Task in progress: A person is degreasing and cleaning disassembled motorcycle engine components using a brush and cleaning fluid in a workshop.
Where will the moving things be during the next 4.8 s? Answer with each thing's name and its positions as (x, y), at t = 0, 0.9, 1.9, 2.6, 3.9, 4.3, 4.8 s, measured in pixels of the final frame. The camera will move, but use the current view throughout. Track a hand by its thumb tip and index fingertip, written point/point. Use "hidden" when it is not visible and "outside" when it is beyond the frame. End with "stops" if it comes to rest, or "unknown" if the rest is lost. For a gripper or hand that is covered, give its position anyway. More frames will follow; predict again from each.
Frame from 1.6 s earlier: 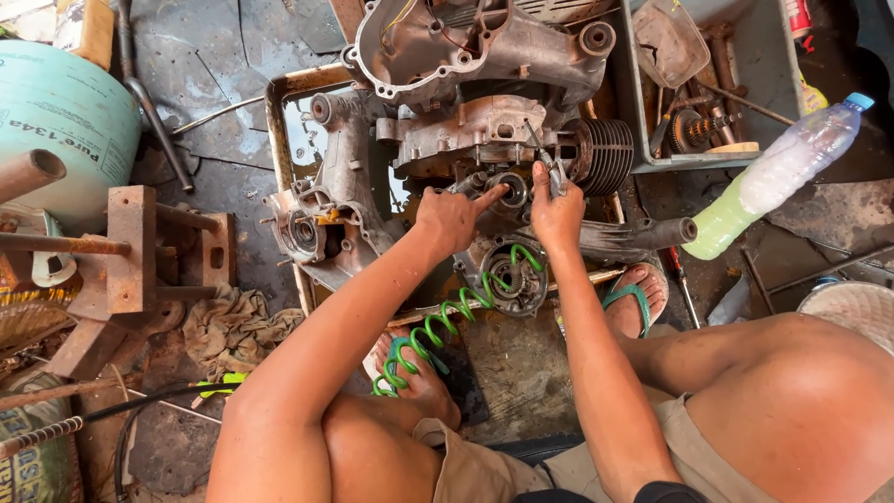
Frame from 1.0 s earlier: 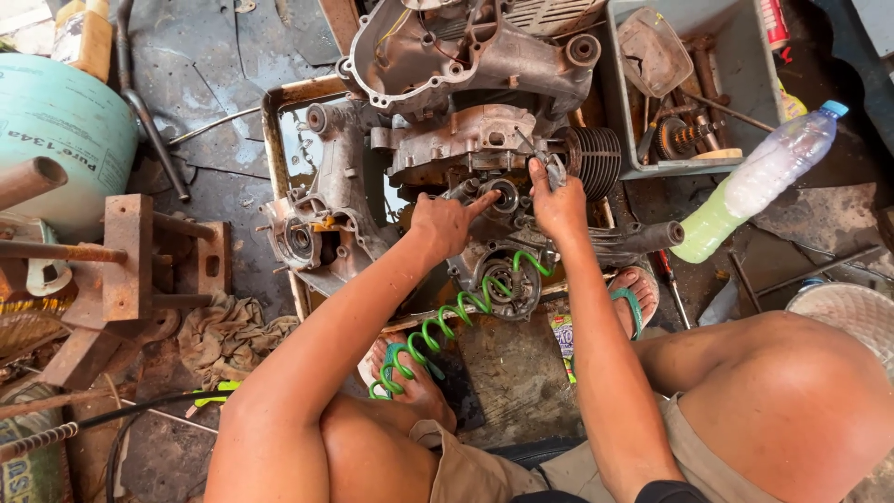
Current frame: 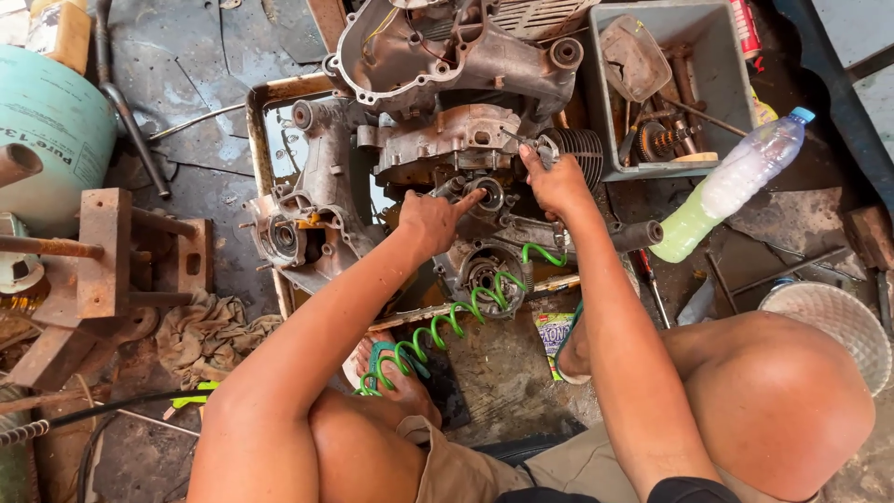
metal air blow gun on green coiled hose: (543, 154) (535, 174) (531, 184) (527, 183) (526, 178) (536, 172) (538, 157)
right hand: (527, 153)/(530, 188) (521, 166)/(515, 196) (516, 176)/(512, 204) (511, 174)/(512, 206) (495, 179)/(506, 203) (516, 166)/(525, 203) (524, 158)/(529, 194)

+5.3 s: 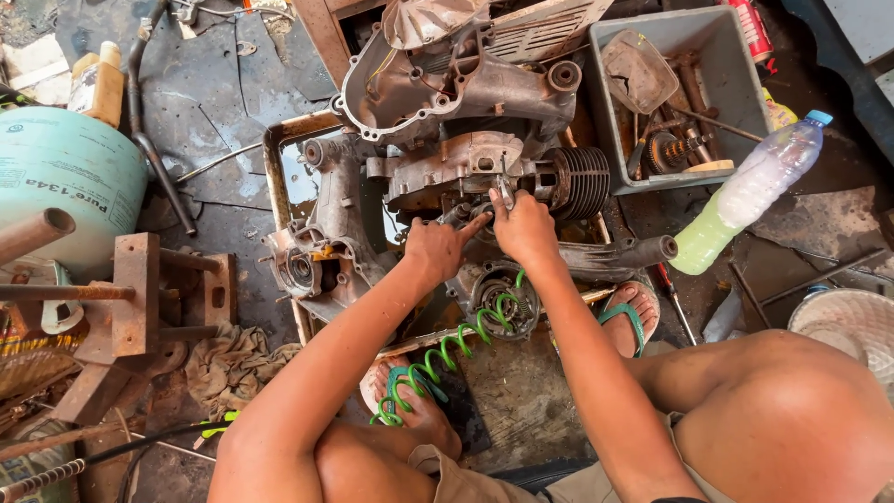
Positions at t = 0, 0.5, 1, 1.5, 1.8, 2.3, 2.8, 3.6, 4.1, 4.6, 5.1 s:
metal air blow gun on green coiled hose: (506, 194) (511, 191) (509, 191) (510, 192) (510, 192) (509, 193) (515, 189) (515, 191) (516, 192) (548, 279) (531, 291)
left hand: (463, 258)/(483, 214) (462, 259)/(482, 215) (462, 260)/(482, 215) (463, 261)/(483, 215) (461, 261)/(482, 214) (461, 261)/(482, 215) (461, 260)/(482, 215) (462, 259)/(483, 214) (461, 262)/(483, 215) (458, 261)/(481, 215) (443, 288)/(458, 243)
right hand: (497, 188)/(508, 213) (499, 186)/(509, 213) (499, 187)/(509, 214) (499, 186)/(508, 216) (499, 186)/(508, 215) (495, 188)/(508, 218) (490, 193)/(504, 224) (495, 192)/(506, 221) (493, 191)/(502, 220) (525, 270)/(528, 276) (511, 292)/(519, 286)

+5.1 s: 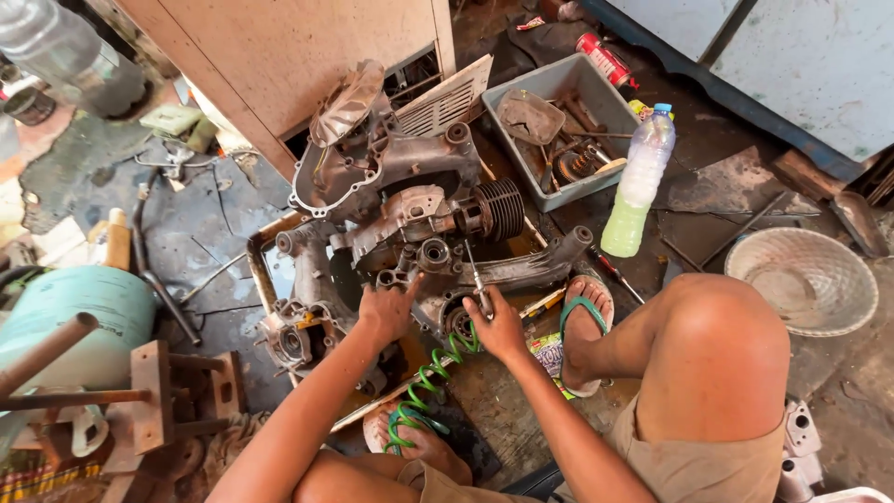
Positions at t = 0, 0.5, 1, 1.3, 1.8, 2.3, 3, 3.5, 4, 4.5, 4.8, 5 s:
metal air blow gun on green coiled hose: (482, 299) (474, 310) (474, 308) (487, 308) (506, 307) (517, 307) (517, 298) (519, 289) (527, 298) (527, 312) stops
left hand: (415, 322)/(419, 282) (407, 322)/(407, 289) (398, 323)/(395, 290) (397, 324)/(394, 292) (416, 318)/(410, 297) (431, 313)/(427, 293) (410, 327)/(405, 306) (407, 327)/(401, 309) (413, 325)/(408, 308) (424, 321)/(419, 302) (415, 325)/(410, 307) (416, 324)/(411, 306)
right hand: (463, 303)/(473, 299) (459, 315)/(468, 308) (456, 312)/(464, 311) (473, 307)/(481, 315) (500, 291)/(502, 316) (510, 288)/(497, 325) (511, 278)/(496, 315) (519, 274)/(507, 309) (516, 278)/(523, 314) (507, 302)/(526, 344) stops

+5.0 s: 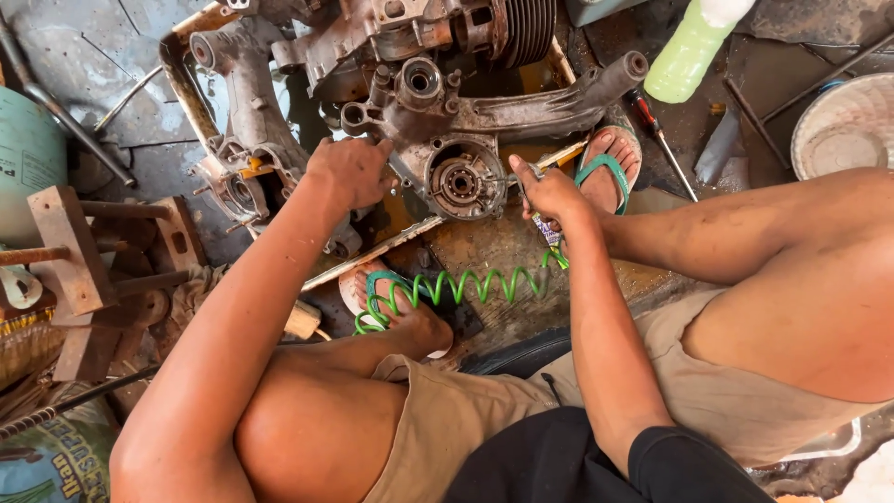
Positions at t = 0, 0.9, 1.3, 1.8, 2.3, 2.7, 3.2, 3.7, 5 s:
metal air blow gun on green coiled hose: (534, 173) (531, 181) (528, 170) (497, 171) (504, 158) (499, 165) (510, 174) (507, 183) (659, 126)
left hand: (390, 183)/(385, 157) (406, 184)/(388, 172) (408, 185)/(399, 158) (412, 191)/(407, 169) (432, 172)/(422, 172) (452, 171)/(444, 142) (418, 183)/(410, 147) (402, 187)/(388, 150) (409, 184)/(405, 142)
right hand: (509, 159)/(523, 214) (509, 170)/(526, 224) (507, 164)/(525, 209) (478, 172)/(498, 212) (480, 148)/(506, 187) (479, 158)/(514, 184) (487, 164)/(527, 174) (483, 180)/(523, 194) (652, 101)/(630, 150)

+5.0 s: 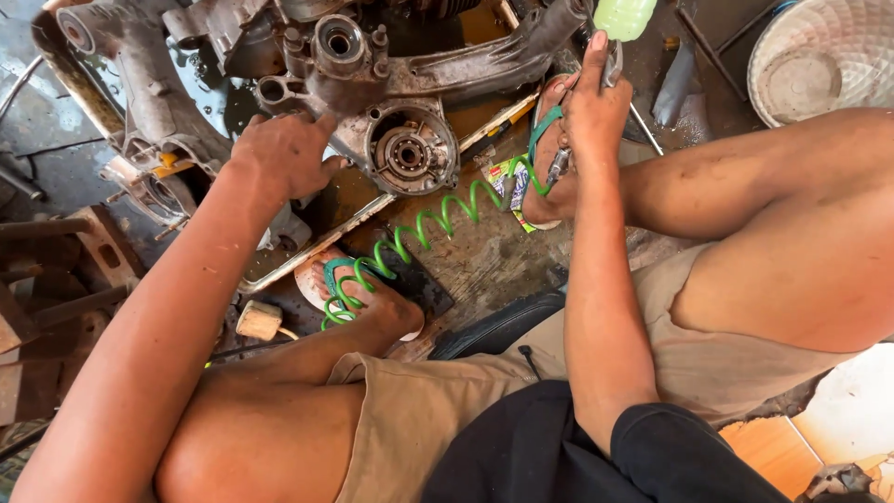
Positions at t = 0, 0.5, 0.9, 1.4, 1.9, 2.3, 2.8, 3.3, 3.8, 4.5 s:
metal air blow gun on green coiled hose: (609, 67) (611, 65) (605, 65) (607, 62) (607, 65) (604, 65) (605, 71) (617, 70) (592, 69) (327, 145)
left hand: (344, 163)/(334, 115) (340, 160)/(331, 115) (331, 167)/(318, 131) (335, 166)/(314, 136) (339, 167)/(323, 128) (342, 163)/(332, 117) (364, 153)/(352, 114) (368, 146)/(357, 104) (358, 148)/(348, 106) (364, 206)/(354, 199)
right hand: (600, 39)/(581, 98) (605, 35)/(567, 92) (599, 36)/(560, 94) (599, 36)/(565, 90) (601, 35)/(568, 90) (598, 40)/(564, 88) (597, 48)/(565, 84) (611, 35)/(573, 95) (581, 54)/(546, 82) (319, 150)/(308, 167)

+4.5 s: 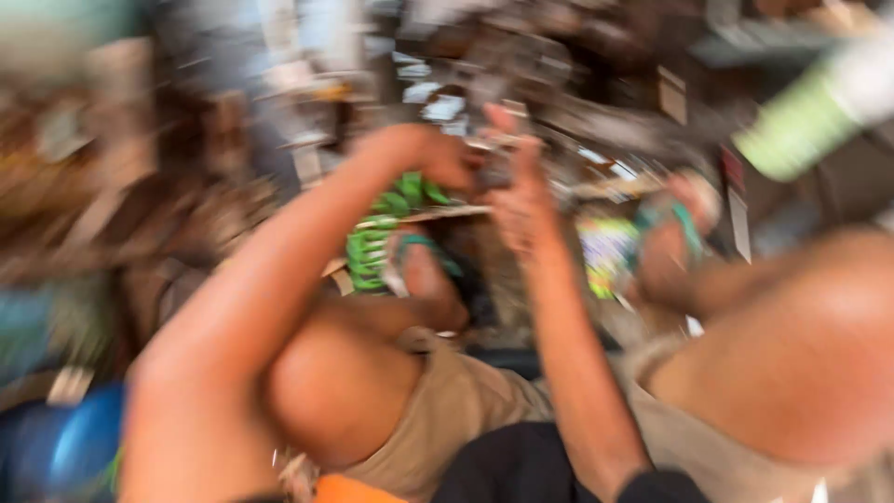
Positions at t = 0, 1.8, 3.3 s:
metal air blow gun on green coiled hose: (511, 133) outside outside
plastic bottle of green liquid with blue cap: (817, 105) hidden (844, 144)
right hand: (507, 135)/(480, 142) outside outside/(888, 244)

